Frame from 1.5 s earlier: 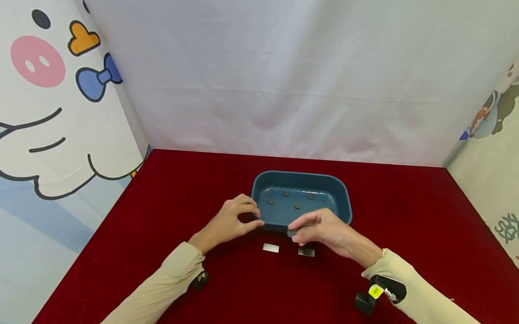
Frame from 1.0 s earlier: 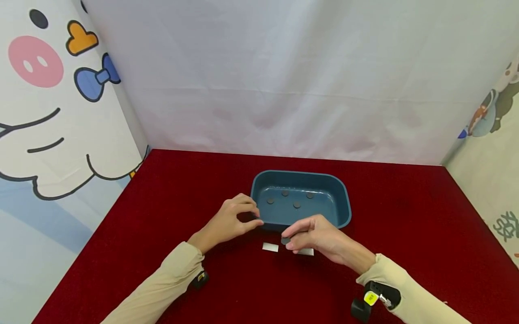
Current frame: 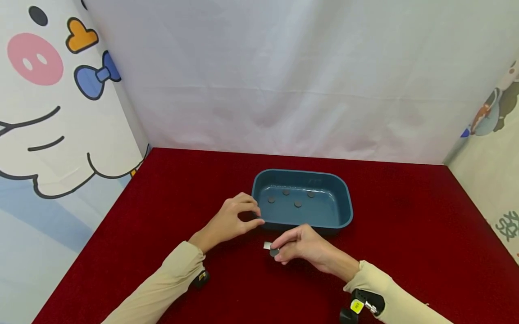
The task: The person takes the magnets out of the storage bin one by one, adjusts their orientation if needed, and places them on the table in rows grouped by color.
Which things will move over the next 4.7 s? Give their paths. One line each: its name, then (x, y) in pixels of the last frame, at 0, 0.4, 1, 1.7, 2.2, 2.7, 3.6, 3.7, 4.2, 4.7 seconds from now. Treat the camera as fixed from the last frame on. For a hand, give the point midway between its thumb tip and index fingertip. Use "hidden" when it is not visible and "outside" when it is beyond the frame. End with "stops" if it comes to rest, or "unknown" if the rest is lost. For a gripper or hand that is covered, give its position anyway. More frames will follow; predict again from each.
dark gray round magnet: (274, 253) (269, 260) (266, 264) stops
right hand: (270, 245) (265, 252) (263, 259) (262, 263) (265, 258) (269, 250) (281, 229) (283, 226) (286, 216) (291, 209)

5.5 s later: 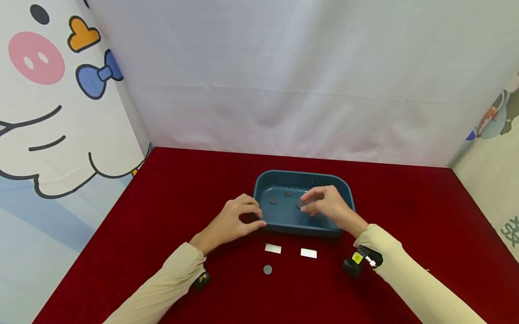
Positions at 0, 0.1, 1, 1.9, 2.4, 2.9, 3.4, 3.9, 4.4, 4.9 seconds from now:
dark gray round magnet: (299, 206) (299, 206) (300, 206) (299, 206) (301, 205) (302, 203) (305, 205) (306, 209) (305, 215) (302, 222)
right hand: (296, 201) (296, 201) (293, 202) (292, 205) (293, 202) (294, 201) (298, 202) (298, 205) (298, 212) (297, 219)

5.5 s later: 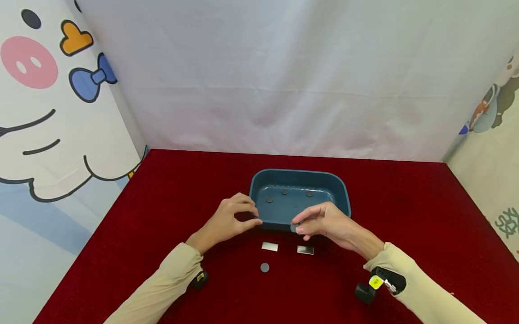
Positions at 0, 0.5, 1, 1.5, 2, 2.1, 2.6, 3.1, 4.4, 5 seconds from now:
dark gray round magnet: (294, 228) (293, 237) (290, 246) (288, 254) (284, 262) (284, 263) (283, 268) stops
right hand: (290, 222) (288, 230) (286, 238) (283, 246) (280, 253) (279, 254) (278, 261) (277, 263) (287, 234) (294, 214)

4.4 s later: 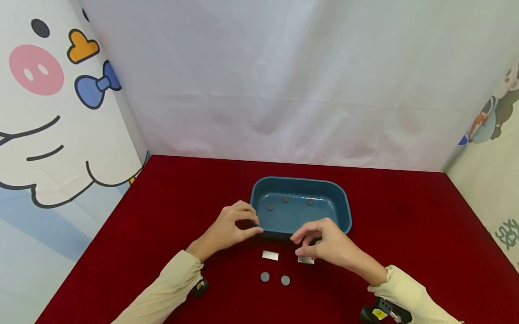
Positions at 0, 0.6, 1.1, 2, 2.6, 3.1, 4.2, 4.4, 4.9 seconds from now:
right hand: (288, 242) (295, 222) (303, 210) (304, 200) (303, 196) (302, 198) stops

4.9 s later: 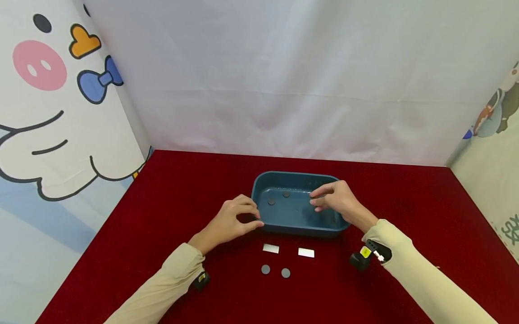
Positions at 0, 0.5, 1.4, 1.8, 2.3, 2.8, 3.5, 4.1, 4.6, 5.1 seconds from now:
dark gray round magnet: (313, 199) (313, 201) (313, 213) (314, 221) (315, 233) (315, 240) (314, 251) (312, 262) (310, 268) (307, 272)
right hand: (305, 197) (305, 198) (305, 209) (307, 216) (309, 226) (309, 234) (308, 244) (306, 255) (305, 260) (301, 266)

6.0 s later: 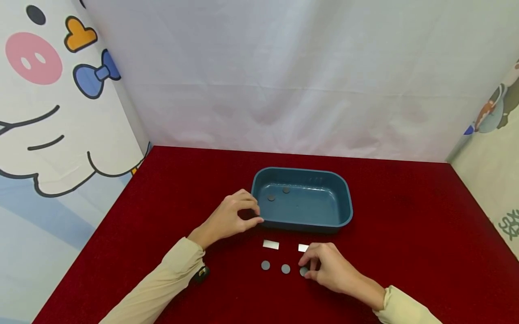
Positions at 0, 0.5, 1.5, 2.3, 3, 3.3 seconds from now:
right hand: (297, 264) (299, 250) (300, 223) (297, 206) (290, 197) (288, 195)

